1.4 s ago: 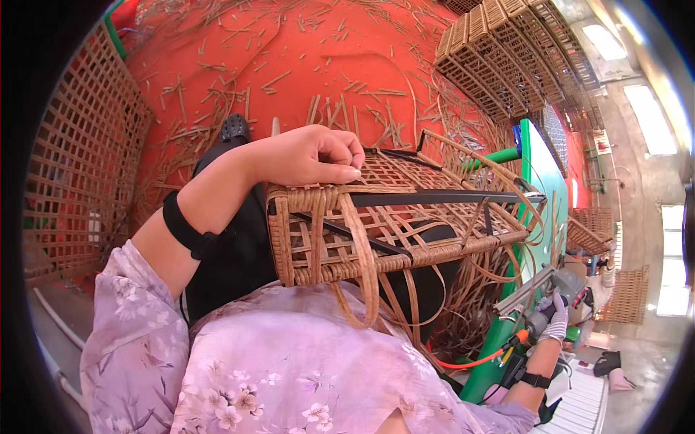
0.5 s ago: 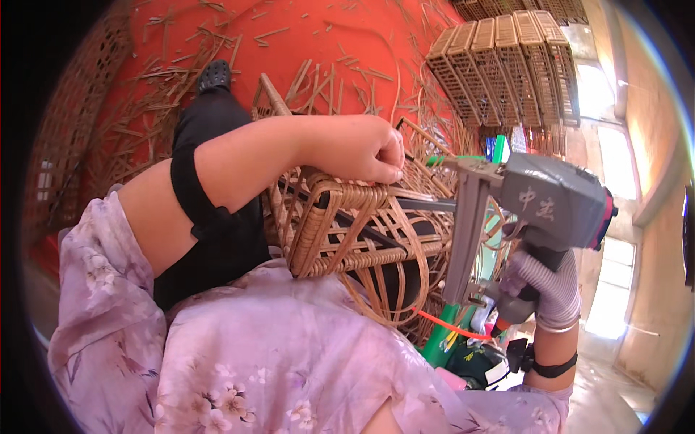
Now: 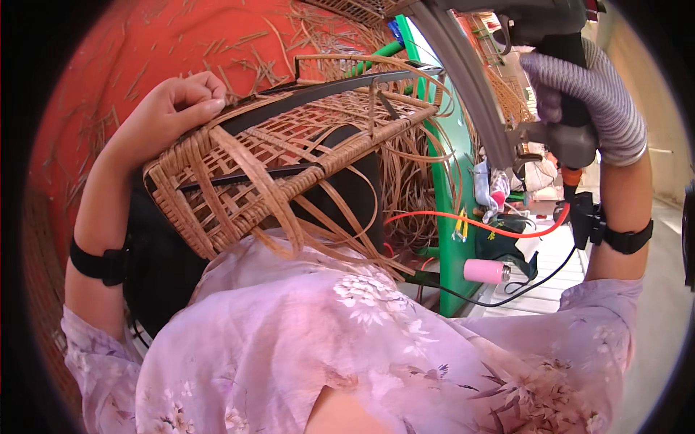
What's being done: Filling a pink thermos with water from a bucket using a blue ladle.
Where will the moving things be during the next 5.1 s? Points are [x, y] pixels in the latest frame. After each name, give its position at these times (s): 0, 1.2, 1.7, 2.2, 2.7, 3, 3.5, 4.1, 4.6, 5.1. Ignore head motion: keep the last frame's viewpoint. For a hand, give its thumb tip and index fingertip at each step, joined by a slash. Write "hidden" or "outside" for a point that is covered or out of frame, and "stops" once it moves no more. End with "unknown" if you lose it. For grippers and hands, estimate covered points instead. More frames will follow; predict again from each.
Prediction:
woven wicker panel with black metal frame: [299, 152] [225, 168] [226, 170] [231, 175] [234, 176] [237, 171] [230, 166] [224, 169] stops
gray pneumatic staple gun: [527, 54] [322, 56] [321, 53] [329, 52] [281, 59] outside [349, 41] [329, 51] [327, 49] [325, 47]
left hand: [221, 109]/[207, 123] [241, 121]/[211, 134] [241, 119]/[213, 133] [246, 123]/[219, 135] [242, 117]/[230, 130] [239, 112]/[229, 126] [232, 113]/[227, 123] [234, 119]/[224, 131] [242, 117]/[226, 132] [245, 122]/[224, 140]
right hand: [533, 64]/[543, 77] [345, 104]/[351, 81] [341, 104]/[358, 80] [362, 107]/[362, 76] [298, 107]/[321, 80] [390, 37]/[388, 17] [371, 102]/[372, 74] [354, 101]/[362, 80] [351, 101]/[362, 76] [348, 100]/[355, 74]

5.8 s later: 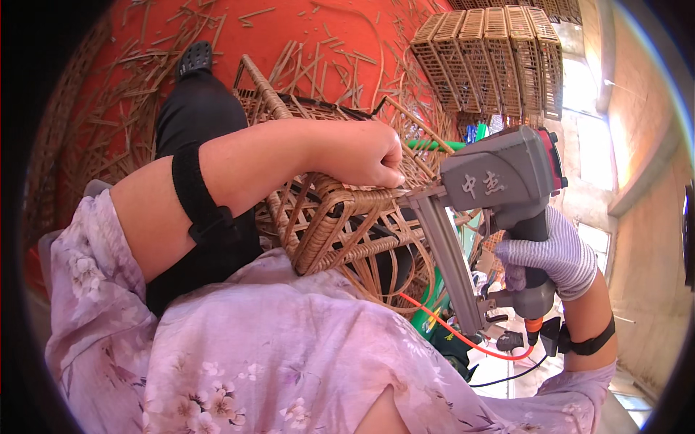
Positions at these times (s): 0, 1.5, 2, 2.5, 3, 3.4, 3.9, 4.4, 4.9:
woven wicker panel with black metal frame: [350, 204] [343, 197] [361, 188] [368, 168] [357, 169] [360, 174] [360, 187] [362, 184] [350, 189]
gray pneumatic staple gun: [494, 203] [512, 231] [505, 273] [468, 286] [455, 267] stops
yellow-handled snips: hidden hidden hidden [443, 321] [441, 318] [440, 315] [444, 317] [506, 245] [458, 182]
left hand: [397, 183]/[370, 177] [391, 183]/[368, 181] [380, 166]/[357, 169] [356, 133]/[341, 134] [350, 127]/[339, 130] [348, 135]/[348, 133] [378, 160]/[365, 150] [381, 164]/[367, 164] [386, 172]/[374, 172]
right hand: [500, 254]/[494, 224] [496, 263]/[491, 237] [495, 275]/[488, 263] [463, 280]/[457, 278] [459, 271]/[449, 274] [428, 309]/[426, 317] [432, 311]/[428, 318] [482, 234]/[495, 216] [440, 199]/[436, 170]

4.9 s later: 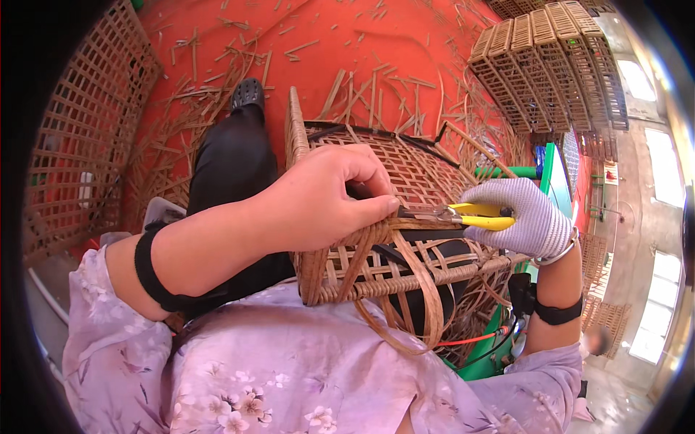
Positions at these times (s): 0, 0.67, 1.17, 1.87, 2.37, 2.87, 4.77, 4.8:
woven wicker panel with black metal frame: [396, 222] [394, 223] [395, 218] [395, 219] [392, 218] [392, 218] [492, 111] [493, 112]
yellow-handled snips: [462, 216] [449, 217] [445, 215] [438, 214] [506, 218] [513, 358] hidden hidden
left hand: [386, 207]/[374, 207] [386, 209]/[374, 206] [382, 208]/[373, 206] [383, 209]/[372, 206] [369, 158]/[370, 155] [261, 81]/[275, 60] [326, 82]/[329, 77] [327, 83]/[330, 76]
right hand: [470, 236]/[467, 201] [465, 240]/[456, 206] [474, 232]/[466, 194] [453, 239]/[446, 195] [487, 242]/[505, 187] [508, 349]/[516, 360] [607, 182]/[603, 180] [611, 183]/[606, 179]

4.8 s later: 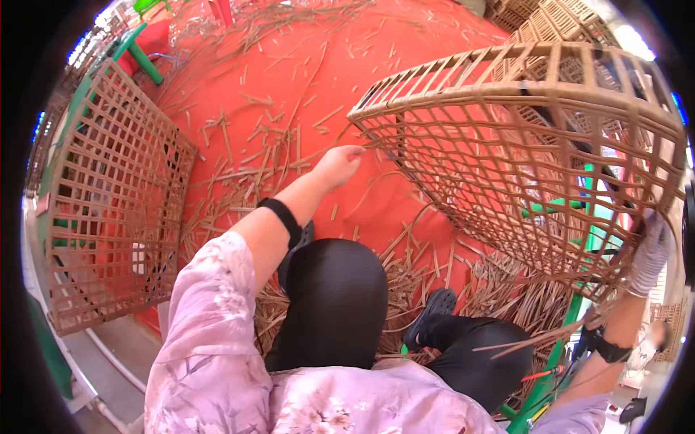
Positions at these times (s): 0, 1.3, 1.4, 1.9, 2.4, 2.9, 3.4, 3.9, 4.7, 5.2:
woven wicker panel with black metal frame: [527, 157] hidden hidden hidden hidden hidden [516, 163] [482, 270] [465, 348] [468, 366]
left hand: [357, 163]/[360, 154] [360, 172]/[361, 172] [358, 172]/[359, 171] [306, 190]/[301, 194] [328, 198]/[323, 193] [338, 185]/[336, 195] [306, 196]/[283, 180] [231, 240]/[308, 193] [290, 335]/[277, 274] [351, 400]/[363, 371]

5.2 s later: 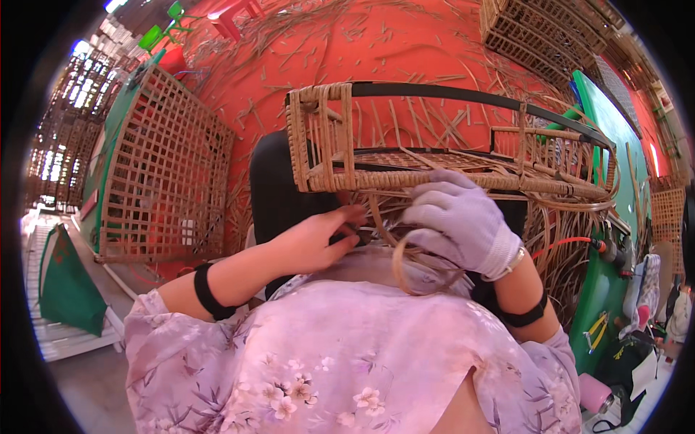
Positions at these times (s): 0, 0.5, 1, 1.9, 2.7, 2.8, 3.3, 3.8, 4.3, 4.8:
woven wicker panel with black metal frame: [440, 150] [420, 160] [440, 151] [438, 153] [442, 151] [442, 151] [446, 150] [449, 146] [449, 145] [455, 144]
left hand: [355, 243]/[367, 214] [363, 210]/[387, 209] [393, 193]/[417, 154] [381, 182]/[384, 164] [377, 234]/[389, 219] [376, 242]/[391, 227] [386, 97]/[368, 99] [386, 72]/[377, 80] [395, 81]/[368, 78] [392, 85]/[375, 84]
right hand: [414, 241]/[407, 217] [450, 234]/[441, 215] [456, 234]/[447, 216] [472, 234]/[451, 219] [487, 187]/[480, 159] [436, 191]/[434, 156] [406, 202]/[407, 166] [400, 193]/[408, 172] [399, 195]/[407, 173] [400, 188]/[407, 164]

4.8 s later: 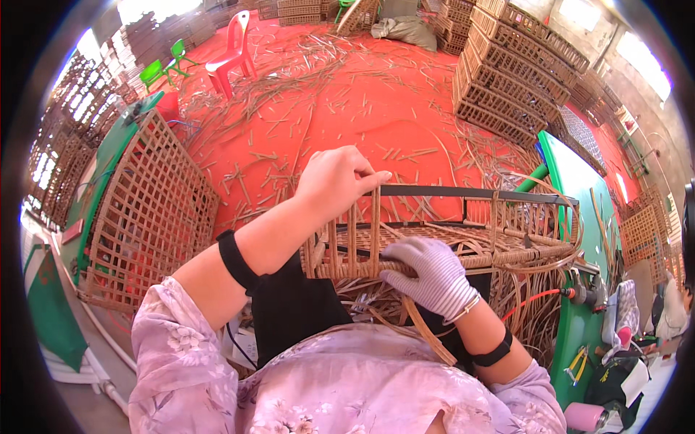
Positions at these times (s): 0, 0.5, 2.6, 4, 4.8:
woven wicker panel with black metal frame: [434, 233] [432, 238] [430, 238] [417, 242] [404, 247]
left hand: [382, 179]/[366, 176] [379, 176]/[373, 176] [384, 194]/[380, 180] [390, 190]/[385, 192] [391, 179]/[381, 189]
right hand: [387, 273]/[392, 250] [373, 209]/[365, 204] [494, 212]/[515, 211] [412, 202]/[424, 215] [397, 227]/[396, 214]

